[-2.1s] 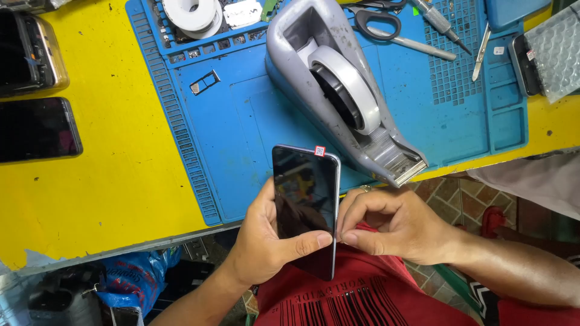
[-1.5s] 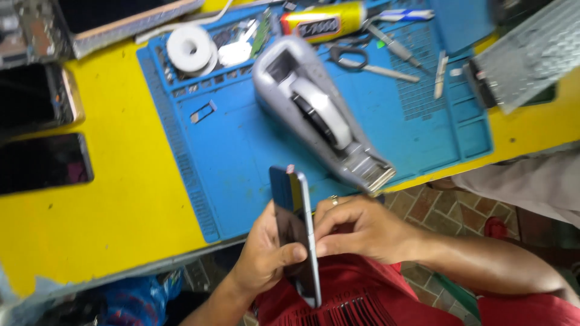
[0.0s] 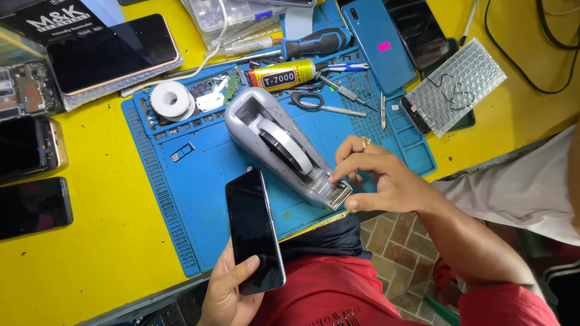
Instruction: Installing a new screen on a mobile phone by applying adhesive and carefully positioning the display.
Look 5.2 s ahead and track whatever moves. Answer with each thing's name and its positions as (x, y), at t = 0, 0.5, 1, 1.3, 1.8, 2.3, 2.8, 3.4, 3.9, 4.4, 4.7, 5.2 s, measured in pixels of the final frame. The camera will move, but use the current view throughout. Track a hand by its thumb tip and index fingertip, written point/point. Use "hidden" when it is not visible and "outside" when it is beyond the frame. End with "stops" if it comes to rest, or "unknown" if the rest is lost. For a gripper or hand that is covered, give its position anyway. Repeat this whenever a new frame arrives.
smartphone with black screen and silver-blue frame: (255, 231) (263, 239) (267, 249) (265, 251) (265, 251) (265, 247) (264, 244) (265, 245) (266, 250) (260, 256) (250, 258) (264, 256)
small red and white sticker: (249, 168) (248, 180) (255, 193) (256, 196) (263, 196) (266, 195) (265, 193) (266, 194) (264, 195) (250, 198) stops
left hand: (256, 256)/(244, 213) (265, 266)/(269, 243) (271, 274)/(273, 246) (278, 276)/(275, 251) (284, 280)/(278, 253) (280, 279)/(274, 253) (280, 290)/(272, 252) (285, 290)/(272, 251) (279, 285)/(272, 259) (257, 277)/(270, 248) (250, 280)/(262, 269) (265, 280)/(274, 250)
right hand: (346, 205)/(332, 185) (340, 195)/(344, 192) (359, 208)/(359, 207) (355, 207)/(356, 204) (346, 230)/(348, 235) (299, 281)/(304, 284) (303, 294)/(307, 294) (304, 296)/(308, 294) (297, 295)/(301, 298) (278, 304)/(274, 304) (260, 308)/(265, 283) (280, 260)/(267, 245)

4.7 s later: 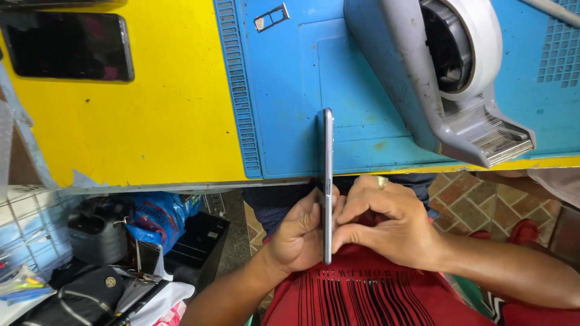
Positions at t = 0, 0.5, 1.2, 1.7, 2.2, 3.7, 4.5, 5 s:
smartphone with black screen and silver-blue frame: (327, 186) (342, 188) (354, 210) (359, 219) (365, 215) (379, 242) (368, 243) (373, 248)
small red and white sticker: (347, 112) (351, 113) (388, 203) (394, 208) (400, 204) (408, 262) (396, 263) (401, 275)
left hand: (320, 209)/(335, 201) (341, 217)/(353, 184) (330, 207)/(335, 207) (357, 192)/(360, 198) (370, 188)/(374, 193) (394, 235)/(364, 231) (388, 239)/(350, 233) (392, 248)/(345, 235)
right hand: (330, 245)/(342, 222) (387, 211)/(358, 181) (366, 228)/(375, 212) (540, 155)/(519, 109) (527, 147)/(530, 143) (425, 240)/(431, 244) (399, 238)/(405, 242) (411, 247)/(408, 249)

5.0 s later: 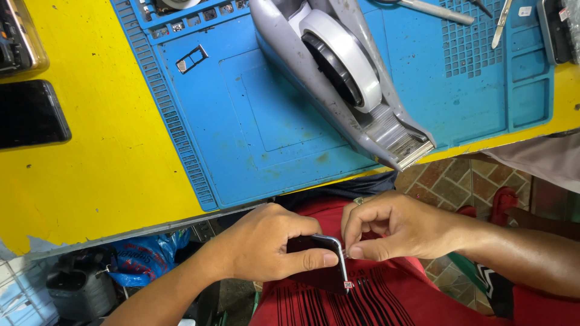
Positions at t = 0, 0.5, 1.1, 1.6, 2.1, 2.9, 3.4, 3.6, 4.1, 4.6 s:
smartphone with black screen and silver-blue frame: (320, 263) (301, 267) (255, 280) (274, 230) (309, 213) (315, 216) (323, 219) (326, 218) (326, 224) (319, 220)
small red and white sticker: (348, 284) (324, 282) (301, 231) (284, 192) (292, 167) (308, 173) (318, 170) (325, 169) (348, 192) (343, 198)
left hand: (335, 260)/(295, 254) (306, 248)/(305, 251) (257, 225)/(271, 266) (251, 195)/(274, 193) (294, 184)/(302, 175) (309, 188)/(307, 182) (315, 184)/(317, 176) (321, 186)/(323, 172) (348, 211)/(330, 204) (347, 220)/(324, 207)
right hand: (352, 256)/(351, 257) (313, 238)/(315, 238) (268, 230)/(274, 219) (471, 211)/(468, 212) (423, 172)/(406, 141) (432, 174)/(432, 170) (428, 170)/(427, 168) (428, 156)/(427, 151) (377, 224)/(378, 225) (362, 224)/(366, 226)

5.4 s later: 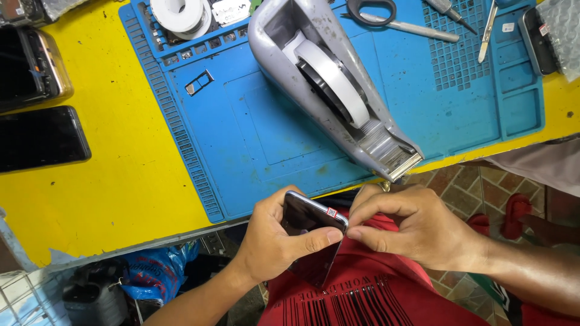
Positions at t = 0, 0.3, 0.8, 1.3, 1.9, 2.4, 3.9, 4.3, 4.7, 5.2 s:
smartphone with black screen and silver-blue frame: (313, 238) (304, 246) (267, 278) (268, 265) (255, 255) (233, 246) (229, 148) (235, 133) (240, 137) (240, 138)
gray tape dispenser: (329, 86) (329, 86) (329, 86) (329, 86) (329, 86) (332, 101) (69, 217) stops
double-edge razor blade: (231, 10) (231, 10) (231, 10) (231, 10) (231, 10) (231, 10) hidden (279, 67) (303, 124) (300, 128)
small red and white sticker: (332, 213) (315, 217) hidden hidden hidden hidden (290, 124) (290, 118) (296, 128) (296, 130)
left hand: (337, 235)/(319, 219) (321, 243)/(302, 221) (257, 277)/(273, 244) (267, 260)/(265, 231) (257, 250)/(255, 233) (229, 223)/(231, 197) (260, 133)/(264, 126) (264, 135)/(270, 121) (270, 141)/(272, 128) (271, 142)/(273, 130)
right hand: (351, 236)/(351, 235) (332, 241)/(336, 243) (272, 283)/(266, 273) (270, 260)/(279, 261) (460, 307)/(443, 296) (345, 172)/(377, 141) (213, 12)/outside (283, 57)/(277, 43) (308, 117)/(307, 103) (304, 122)/(306, 106)

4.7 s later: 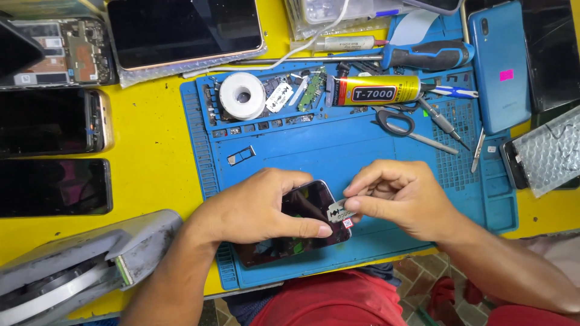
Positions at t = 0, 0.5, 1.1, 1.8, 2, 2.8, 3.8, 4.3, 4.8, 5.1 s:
smartphone with black screen and silver-blue frame: (295, 223) (293, 223) (293, 224) (292, 224) (291, 224) (292, 222) (291, 221) (291, 221) (305, 251) outside
double-edge razor blade: (342, 211) (338, 213) (339, 214) (342, 217) (342, 218) (342, 215) (342, 215) (343, 213) (354, 163) (352, 165)
small red and white sticker: (348, 223) (347, 224) (347, 224) (347, 223) (346, 223) (345, 220) (345, 218) (350, 221) (351, 202) (352, 192)
left hand: (327, 233)/(322, 217) (326, 234)/(321, 217) (326, 235)/(320, 219) (325, 233)/(321, 219) (326, 233)/(320, 218) (325, 230)/(319, 217) (325, 230)/(319, 215) (326, 228)/(323, 213) (325, 272)/(328, 245) outside
right hand: (351, 208)/(350, 196) (347, 212)/(349, 198) (349, 213)/(351, 201) (352, 218)/(354, 205) (352, 218)/(354, 207) (353, 214)/(352, 203) (354, 214)/(352, 204) (356, 212)/(354, 202) (369, 162)/(364, 156) (367, 163)/(368, 160)

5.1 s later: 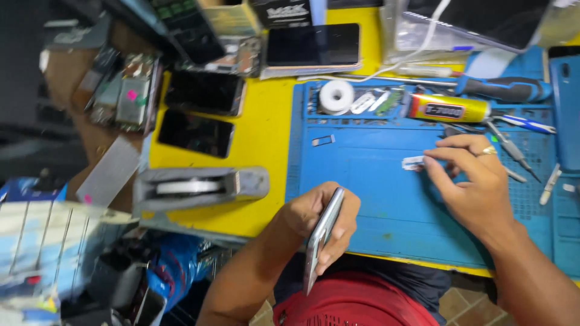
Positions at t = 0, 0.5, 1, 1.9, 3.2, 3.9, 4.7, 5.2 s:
smartphone with black screen and silver-blue frame: (322, 238) (286, 297) (276, 295) (294, 258) (305, 264) (298, 290) (316, 283) (315, 283)
gray tape dispenser: (199, 187) (199, 187) (215, 190) (276, 173) stops
small red and white sticker: (409, 184) (413, 172) stops
left hand: (310, 226)/(335, 234) (300, 305)/(300, 288) (289, 297)/(281, 288) (304, 268)/(300, 260) (317, 278)/(299, 264) (307, 310)/(308, 293) (329, 312)/(311, 283) (329, 307)/(308, 283)
right hand: (427, 158)/(428, 155) (283, 227)/(275, 193) (241, 228)/(242, 199) (317, 227)/(313, 208) (343, 227)/(342, 228) (350, 269)/(356, 276) (347, 307)/(354, 311) (344, 308)/(351, 311)

